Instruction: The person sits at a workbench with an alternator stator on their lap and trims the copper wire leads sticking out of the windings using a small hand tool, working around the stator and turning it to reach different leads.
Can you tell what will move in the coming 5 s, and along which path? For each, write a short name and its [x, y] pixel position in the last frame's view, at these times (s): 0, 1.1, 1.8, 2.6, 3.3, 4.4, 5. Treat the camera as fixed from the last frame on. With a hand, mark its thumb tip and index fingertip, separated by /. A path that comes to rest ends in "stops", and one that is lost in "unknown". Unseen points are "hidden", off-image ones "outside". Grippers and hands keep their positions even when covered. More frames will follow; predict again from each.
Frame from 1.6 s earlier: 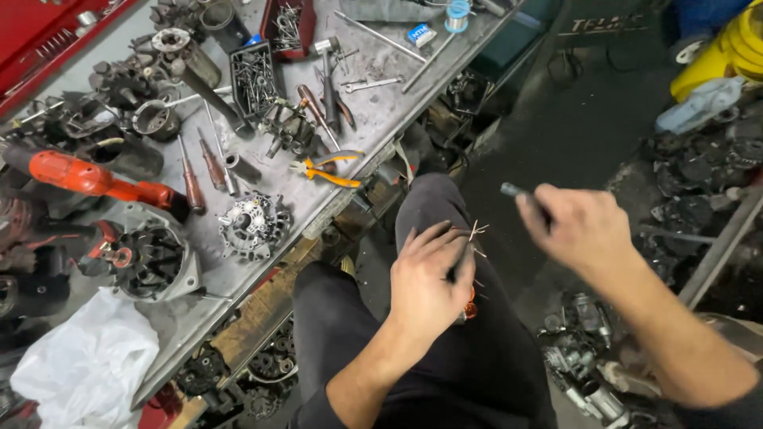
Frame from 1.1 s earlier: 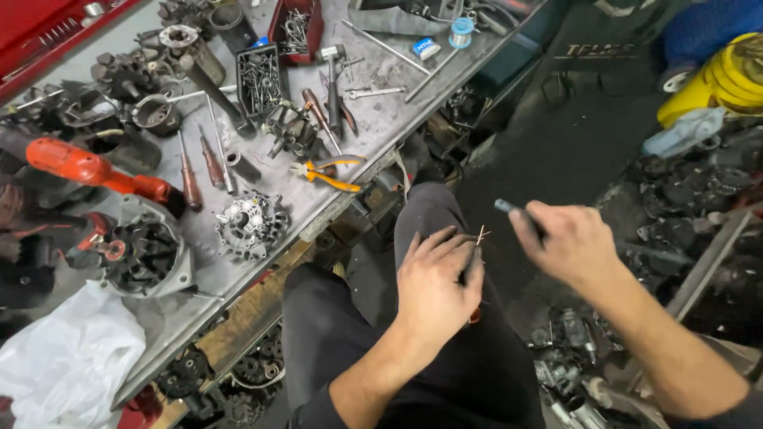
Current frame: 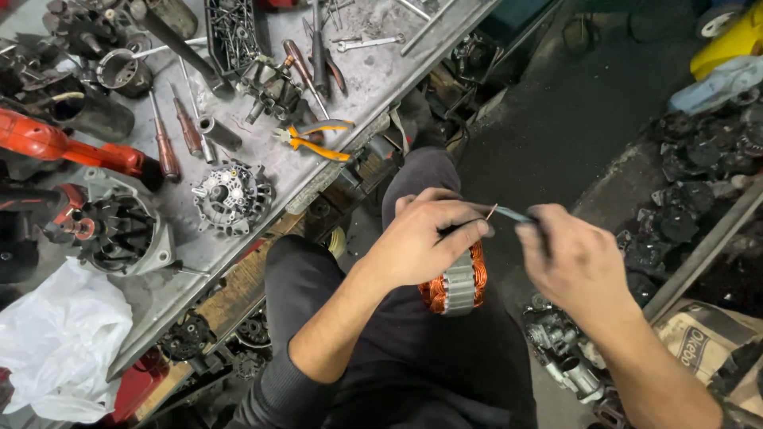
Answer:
copper-wound alternator stator: [454, 280] [478, 288] [478, 290] [473, 274] [452, 286] [421, 275] [415, 269]
blue-grey hacksaw blade scraper: [522, 219] [511, 205] [501, 232] [535, 218] [488, 230] [531, 149] [536, 202]
left hand: [478, 231]/[485, 218] [486, 250]/[480, 243] [482, 251]/[478, 242] [500, 269]/[488, 254] [459, 238]/[462, 225] [409, 224]/[408, 216] [399, 246]/[383, 201]
right hand: [521, 222]/[533, 216] [508, 201]/[542, 213] [502, 214]/[537, 222] [534, 235]/[573, 247] [490, 210]/[518, 218] [526, 153]/[546, 160] [529, 206]/[541, 200]

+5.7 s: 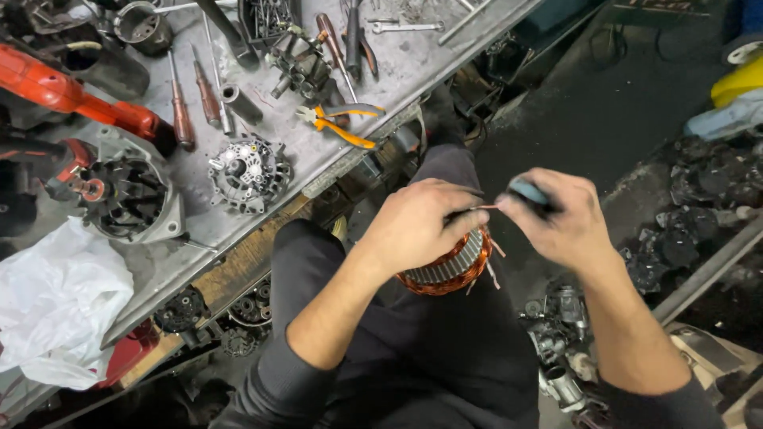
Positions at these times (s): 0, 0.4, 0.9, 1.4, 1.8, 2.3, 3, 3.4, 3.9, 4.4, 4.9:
copper-wound alternator stator: [447, 253] [452, 258] [459, 260] [465, 264] [453, 257] [454, 260] [454, 265] [473, 261] [480, 266] [484, 252] [482, 251]
blue-grey hacksaw blade scraper: [533, 194] [531, 165] [529, 176] [523, 181] [494, 197] [488, 199] [483, 211] [500, 193] [495, 227] [506, 224] [502, 204]
left hand: [485, 220]/[479, 205] [488, 224]/[487, 212] [475, 223]/[476, 207] [473, 230]/[472, 208] [461, 228]/[469, 210] [456, 226]/[463, 211] [454, 233]/[466, 214] [470, 237]/[468, 210] [478, 248]/[474, 220] stops
right hand: [501, 201]/[514, 187] [494, 203]/[515, 186] [524, 193]/[553, 213] [507, 202]/[545, 223] [491, 197]/[519, 206] [481, 198]/[508, 204] [483, 194]/[509, 201] [495, 199]/[522, 206] [504, 216]/[535, 221] [508, 211]/[544, 215] [507, 199]/[542, 211]

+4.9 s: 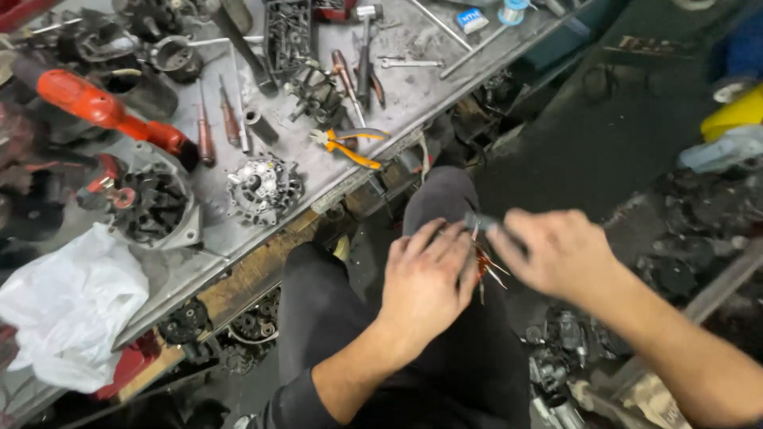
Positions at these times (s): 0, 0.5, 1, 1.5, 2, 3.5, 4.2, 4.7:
copper-wound alternator stator: [472, 269] [453, 287] [437, 274] [437, 269] [435, 260] [446, 300] [447, 304] [451, 303]
blue-grey hacksaw blade scraper: [490, 226] [515, 209] [499, 217] [483, 209] [478, 202] [506, 317] [491, 215] [490, 223]
left hand: [472, 266]/[466, 240] [463, 254]/[469, 225] [448, 226]/[457, 212] [451, 231]/[453, 222] [448, 215]/[453, 212] [458, 264]/[472, 250] [456, 261]/[466, 255] [457, 262]/[468, 247]
right hand: [495, 222]/[527, 233] [518, 218]/[524, 222] [499, 229]/[494, 231] [482, 206]/[505, 214] [477, 201]/[499, 203] [494, 333]/[516, 336] [498, 219]/[526, 227] [497, 229]/[527, 235]

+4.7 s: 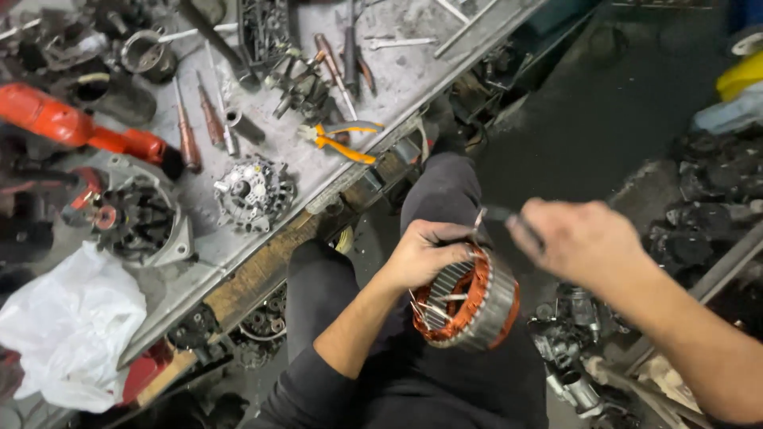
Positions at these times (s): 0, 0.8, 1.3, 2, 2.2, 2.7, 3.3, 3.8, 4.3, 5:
copper-wound alternator stator: [466, 298] [429, 307] [425, 305] [445, 335] [444, 323] [434, 321] [463, 305] [526, 313] [492, 307] [460, 288]
blue-grey hacksaw blade scraper: [507, 217] [487, 225] [498, 219] [512, 254] [540, 195] [510, 295] [563, 321] [553, 283] [577, 279] [521, 244]
left hand: [471, 256]/[483, 239] [443, 265]/[459, 269] [442, 258]/[448, 252] [456, 286]/[480, 280] [460, 280]/[477, 273] [446, 281]/[461, 272] [423, 216]/[437, 216] [539, 283]/[529, 258] [543, 284]/[523, 294] [476, 269]/[469, 263]
right hand: [514, 223]/[547, 229] [485, 237]/[506, 230] [488, 225]/[509, 219] [504, 244]/[535, 246] [529, 225]/[557, 229] [496, 310]/[507, 262] [481, 319]/[503, 315] [523, 336]/[559, 269] [575, 289]/[595, 298] [515, 235]/[538, 236]

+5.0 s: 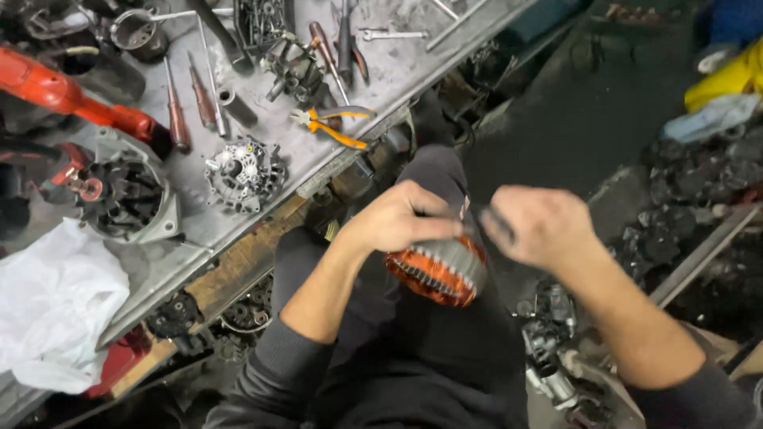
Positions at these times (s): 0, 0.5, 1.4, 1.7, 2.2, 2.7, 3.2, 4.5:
copper-wound alternator stator: [436, 266] [424, 268] [426, 281] [425, 276] [425, 281] [394, 275] [378, 318] [439, 342]
blue-grey hacksaw blade scraper: [491, 219] [506, 177] [471, 218] [469, 196] [467, 210] [516, 175] [530, 188] [472, 211]
left hand: [451, 246]/[444, 242] [430, 239]/[436, 235] [427, 245]/[431, 232] [416, 234]/[422, 227] [415, 238]/[419, 234] [367, 226]/[381, 229] [331, 231]/[347, 265] [434, 281]/[444, 300]
right hand: [486, 211]/[507, 211] [507, 174]/[526, 180] [441, 222]/[438, 206] [457, 220]/[461, 204] [453, 211]/[474, 211] [516, 177]/[522, 174] [523, 201]/[520, 208] [485, 213]/[492, 196]

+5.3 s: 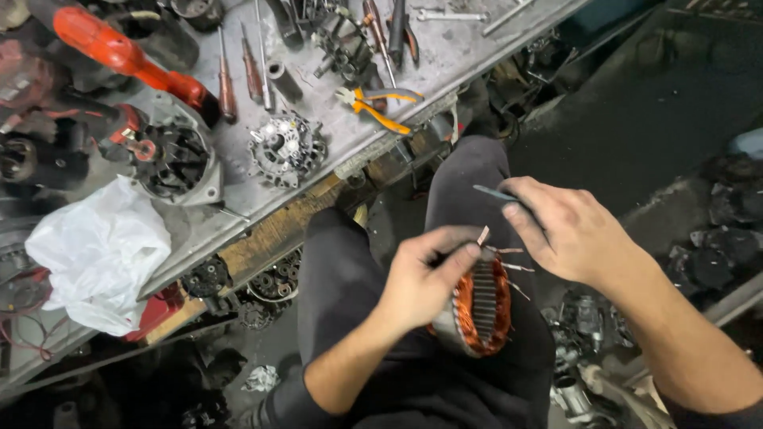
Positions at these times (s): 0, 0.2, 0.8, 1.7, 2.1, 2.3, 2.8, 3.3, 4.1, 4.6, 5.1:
copper-wound alternator stator: [472, 302] [459, 292] [451, 294] [449, 306] [432, 368] [432, 359] [441, 375] [448, 388] [446, 384] [464, 397] [471, 393]
blue-grey hacksaw blade scraper: [502, 197] [488, 219] [513, 189] [523, 250] [490, 299] [509, 289] [492, 312] [487, 333] [475, 304] [498, 344] [501, 334]
left hand: [478, 251]/[485, 238] [455, 231]/[465, 222] [449, 237]/[458, 232] [455, 267]/[450, 251] [428, 322]/[414, 310] [425, 318]/[411, 310] [397, 306]/[444, 321] [442, 333]/[454, 329] [438, 331]/[447, 336] [454, 361]/[452, 342] [464, 376]/[458, 369]
right hand: [509, 213]/[510, 191] [493, 229]/[511, 221] [498, 203]/[527, 203] [507, 272]/[512, 262] [486, 323]/[492, 295] [518, 304]/[522, 272] [497, 329]/[498, 313] [482, 324]/[519, 337] [479, 321]/[513, 325] [494, 357]/[522, 352] [506, 363]/[525, 353]

